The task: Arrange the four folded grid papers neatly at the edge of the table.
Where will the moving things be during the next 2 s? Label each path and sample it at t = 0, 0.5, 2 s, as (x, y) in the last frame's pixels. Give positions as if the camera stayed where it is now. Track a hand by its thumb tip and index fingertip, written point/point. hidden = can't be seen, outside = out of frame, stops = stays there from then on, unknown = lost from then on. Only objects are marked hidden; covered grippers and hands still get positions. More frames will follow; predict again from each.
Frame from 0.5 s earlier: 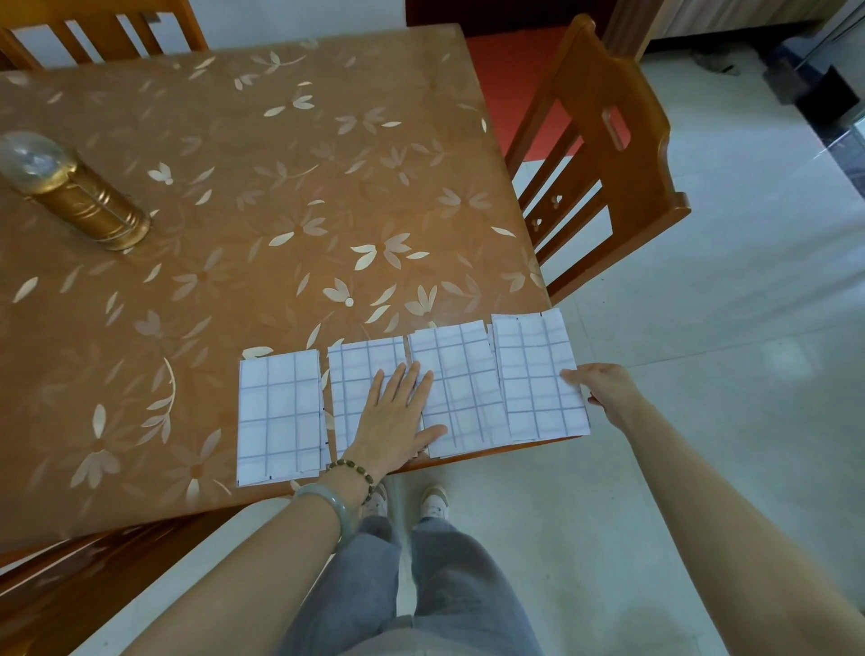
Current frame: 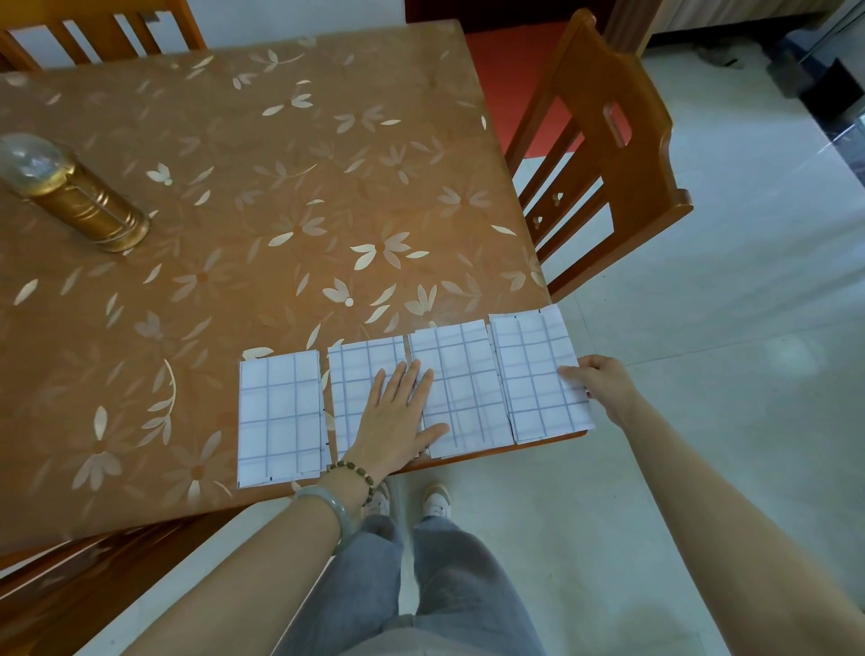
left hand: (448, 420)/(429, 367) (527, 420)/(509, 351) (476, 431)/(454, 376)
right hand: (562, 371)/(569, 374) (568, 342)/(568, 340) (486, 402)/(493, 360)

